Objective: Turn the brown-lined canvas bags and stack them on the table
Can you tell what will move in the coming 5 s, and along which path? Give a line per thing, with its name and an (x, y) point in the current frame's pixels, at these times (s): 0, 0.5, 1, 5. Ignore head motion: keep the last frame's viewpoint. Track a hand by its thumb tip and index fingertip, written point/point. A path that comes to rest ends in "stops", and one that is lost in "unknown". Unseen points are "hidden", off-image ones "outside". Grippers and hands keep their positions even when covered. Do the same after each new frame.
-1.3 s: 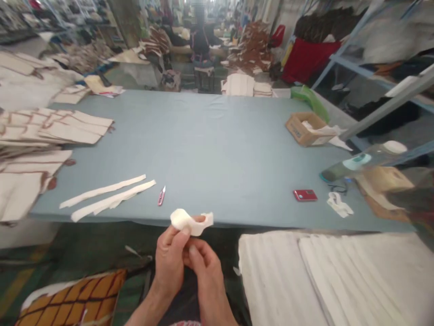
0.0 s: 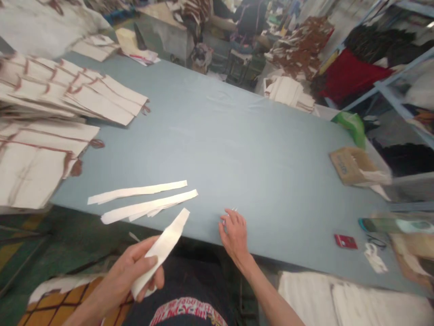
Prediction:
white fabric strip: (161, 249) (189, 219) (197, 207) (178, 209)
left hand: (162, 252)/(173, 243) (186, 228)/(189, 224) (186, 219)/(182, 225) outside/(9, 184)
right hand: (215, 224)/(217, 225) (199, 205)/(196, 205) (211, 191)/(209, 193) (162, 227)/(170, 233)

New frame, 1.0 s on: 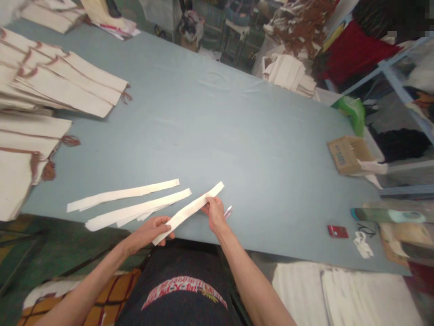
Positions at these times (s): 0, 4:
white fabric strip: (189, 210) (169, 213)
left hand: (178, 224)/(175, 229) outside
right hand: (205, 191)/(203, 192) (152, 235)/(162, 239)

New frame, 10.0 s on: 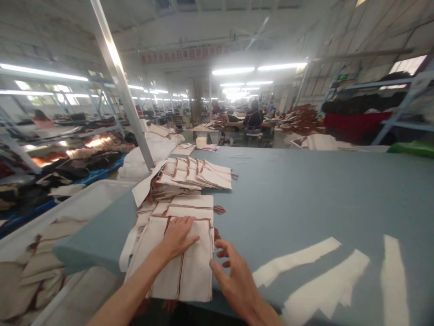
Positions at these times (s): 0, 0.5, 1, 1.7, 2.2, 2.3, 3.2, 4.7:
brown-lined canvas bag: (175, 258) (169, 263) outside (148, 262) (174, 244) stops
white fabric strip: (297, 259) (297, 259) (297, 259) (297, 259) (297, 259) (303, 253) (289, 242) (285, 246)
left hand: (199, 231)/(197, 221) (195, 229)/(193, 228) outside (215, 226)/(201, 224) (266, 264)/(259, 258) (268, 260)/(262, 256) (266, 264)/(265, 272) (255, 273)/(260, 269)
right hand: (213, 261)/(212, 244) (198, 214)/(200, 210) (214, 238)/(198, 259) (213, 268)/(215, 271) outside (360, 325)/outside (322, 257)/(319, 259) (277, 264)/(277, 277)

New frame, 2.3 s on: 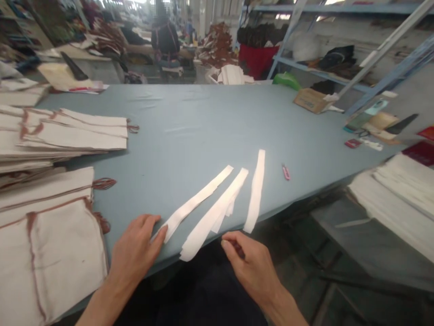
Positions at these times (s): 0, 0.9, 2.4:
white fabric strip: (198, 198) (183, 195) (182, 200)
left hand: (161, 226)/(159, 222) (157, 232)/(160, 238) (138, 255)/(147, 245)
right hand: (227, 239)/(222, 244) (210, 195)/(211, 196) (170, 225)/(173, 236)

